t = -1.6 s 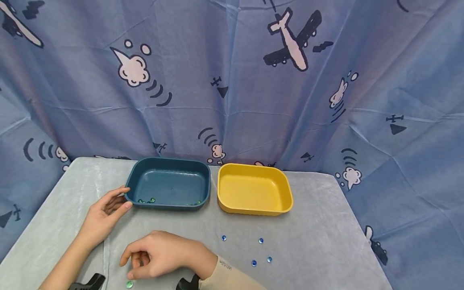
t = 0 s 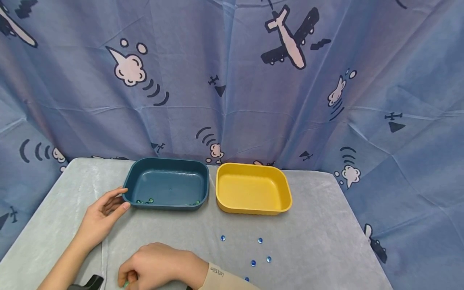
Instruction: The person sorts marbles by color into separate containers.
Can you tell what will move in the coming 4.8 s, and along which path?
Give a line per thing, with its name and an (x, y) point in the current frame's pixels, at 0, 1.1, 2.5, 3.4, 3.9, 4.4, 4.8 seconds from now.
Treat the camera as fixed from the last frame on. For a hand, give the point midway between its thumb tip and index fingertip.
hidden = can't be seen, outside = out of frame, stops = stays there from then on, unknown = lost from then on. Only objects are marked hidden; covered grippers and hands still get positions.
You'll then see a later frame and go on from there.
green marble: (126, 284) (125, 262) (160, 207) (184, 188) (188, 185) (190, 184) (185, 197)
right hand: (134, 286) (133, 265) (164, 211) (189, 189) (192, 187) (195, 185) (195, 184)

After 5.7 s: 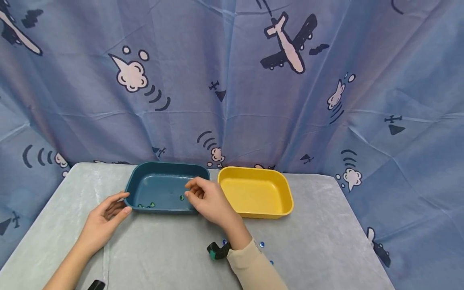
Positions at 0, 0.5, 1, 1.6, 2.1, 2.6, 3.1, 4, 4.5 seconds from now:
green marble: hidden hidden hidden hidden hidden hidden hidden (183, 240) (192, 215)
right hand: (193, 192) (187, 217) (176, 263) outside outside outside outside (189, 241) (198, 216)

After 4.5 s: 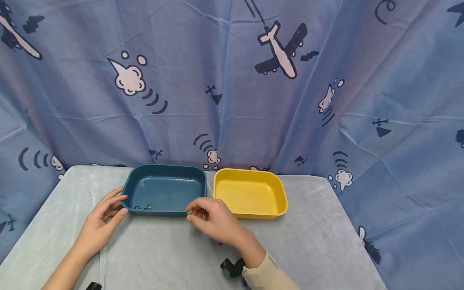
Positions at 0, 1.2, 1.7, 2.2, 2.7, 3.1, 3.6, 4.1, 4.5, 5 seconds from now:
green marble: (189, 213) (187, 191) (178, 198) stops
left hand: (137, 202) (136, 203) (136, 204) (136, 204) (135, 203) (141, 202) (169, 209) (229, 244) (234, 241) (232, 241)
right hand: (195, 216) (193, 193) (195, 190) (194, 191) (208, 191) (228, 193) (263, 190) (281, 192) (284, 195) (283, 199)

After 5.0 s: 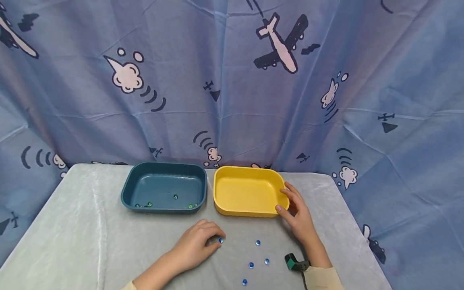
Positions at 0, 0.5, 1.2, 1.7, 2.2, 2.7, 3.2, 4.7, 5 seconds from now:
blue marble: (221, 240) (221, 240) (220, 239) (221, 231) (226, 212) (232, 197) (267, 193) stops
left hand: (232, 240) (231, 240) (231, 239) (230, 233) (235, 216) (240, 202) (241, 197) (256, 217) (267, 231)

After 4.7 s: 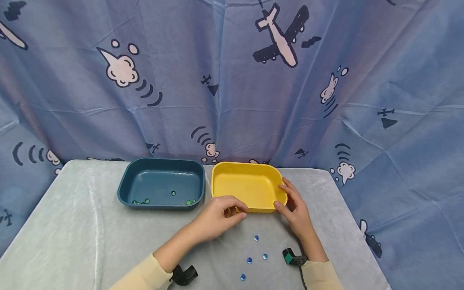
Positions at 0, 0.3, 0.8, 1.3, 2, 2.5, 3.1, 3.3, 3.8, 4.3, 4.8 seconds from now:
blue marble: (256, 238) (256, 238) (256, 238) (256, 238) (257, 238) (257, 239) (261, 236) (260, 232) (254, 211) (244, 198) hidden
left hand: (255, 214) (265, 227) (269, 237) (267, 237) (267, 240) (267, 240) (270, 236) (270, 233) (263, 213) (254, 199) (248, 196)

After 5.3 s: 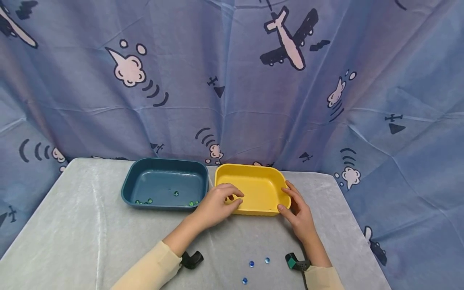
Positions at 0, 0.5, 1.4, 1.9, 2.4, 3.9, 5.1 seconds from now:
left hand: (251, 199) (251, 198) (265, 221) (269, 247) (269, 259) (263, 264) (262, 266)

